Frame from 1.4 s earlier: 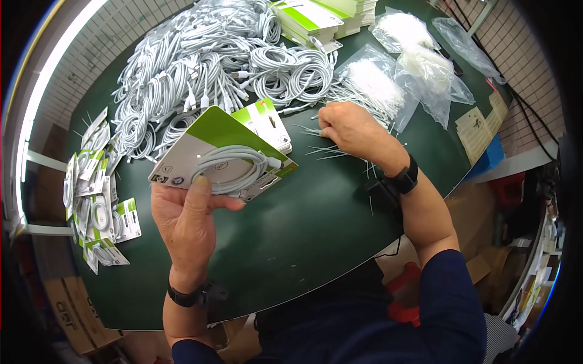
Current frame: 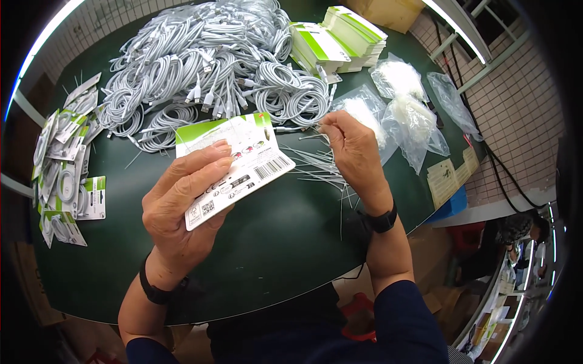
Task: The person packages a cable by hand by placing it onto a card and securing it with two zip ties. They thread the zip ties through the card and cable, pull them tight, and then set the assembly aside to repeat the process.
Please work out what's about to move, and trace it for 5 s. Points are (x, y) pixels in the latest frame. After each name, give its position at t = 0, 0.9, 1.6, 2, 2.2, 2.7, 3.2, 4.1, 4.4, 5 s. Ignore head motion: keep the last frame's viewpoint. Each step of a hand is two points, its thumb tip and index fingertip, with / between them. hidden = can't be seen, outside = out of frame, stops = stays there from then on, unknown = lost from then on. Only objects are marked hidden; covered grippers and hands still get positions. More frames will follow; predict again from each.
green and white card with coiled cable: (232, 168) (232, 166) (227, 164) (235, 172) (236, 175) (236, 174) (247, 216) (253, 205) (255, 209) (258, 202)
white zip tie: (314, 135) (303, 174) (324, 187) (329, 203) (312, 216) (308, 215) (323, 228) (256, 205) (260, 201) (267, 197)
left hand: (238, 196)/(230, 162) (246, 195)/(241, 168) (249, 194)/(234, 181) (254, 201)/(242, 191) (256, 202)/(243, 195) (253, 201)/(241, 195) (265, 253)/(277, 240) (232, 171)/(238, 171) (240, 176)/(246, 173) (244, 180)/(249, 160)
right hand: (326, 127)/(323, 119) (296, 146)/(294, 142) (296, 175)/(291, 163) (282, 196)/(291, 189) (280, 200)/(284, 194) (275, 203)/(278, 198) (294, 239)/(293, 233) (273, 203)/(267, 202) (273, 199)/(264, 200) (273, 203)/(278, 204)

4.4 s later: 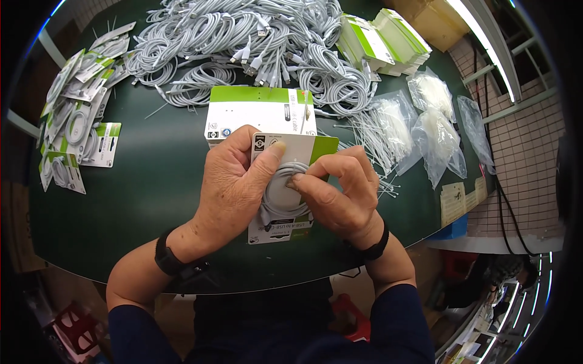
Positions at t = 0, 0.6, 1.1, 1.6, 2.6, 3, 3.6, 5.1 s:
green and white card with coiled cable: (287, 187) (291, 180) (289, 171) (288, 170) (297, 186) (297, 187) hidden (293, 191)
white zip tie: (291, 179) (303, 177) (292, 183) (289, 189) (330, 149) (325, 159) (306, 182) (304, 184)
left hand: (280, 149)/(285, 147) (283, 154)/(290, 135) (280, 160)/(284, 135) (278, 159)/(282, 134) (292, 169)/(297, 142) (293, 170)/(298, 145) unknown
right hand: (303, 181)/(298, 178) (306, 184)/(315, 185) (288, 228)/(293, 224) (286, 242)/(291, 233) (315, 167)/(322, 156) (318, 178)/(313, 169) (313, 190)/(312, 190) (314, 179)/(312, 169)

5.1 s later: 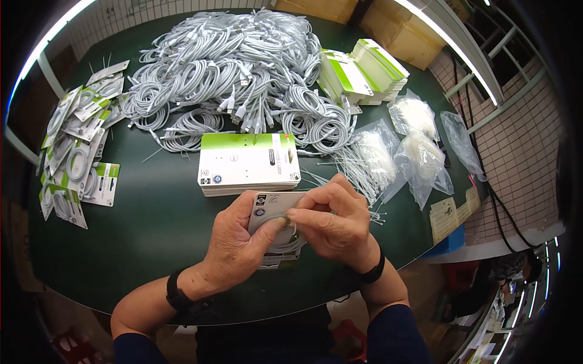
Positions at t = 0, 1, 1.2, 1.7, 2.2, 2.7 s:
green and white card with coiled cable: (281, 227) (295, 236) (296, 236) (292, 236) (279, 228) (268, 209)
white zip tie: (290, 221) (298, 237) (300, 235) (296, 204) (310, 187) hidden
left hand: (280, 220)/(280, 201) (287, 232)/(286, 210) (289, 230)/(287, 210) (294, 232)/(288, 211) (286, 214)/(274, 198) (265, 184)/(256, 161)
right hand: (299, 216)/(295, 207) (302, 209)/(296, 212) (301, 209)/(297, 212) (296, 191)/(301, 192) (326, 173)/(324, 171) (289, 204)/(288, 180)

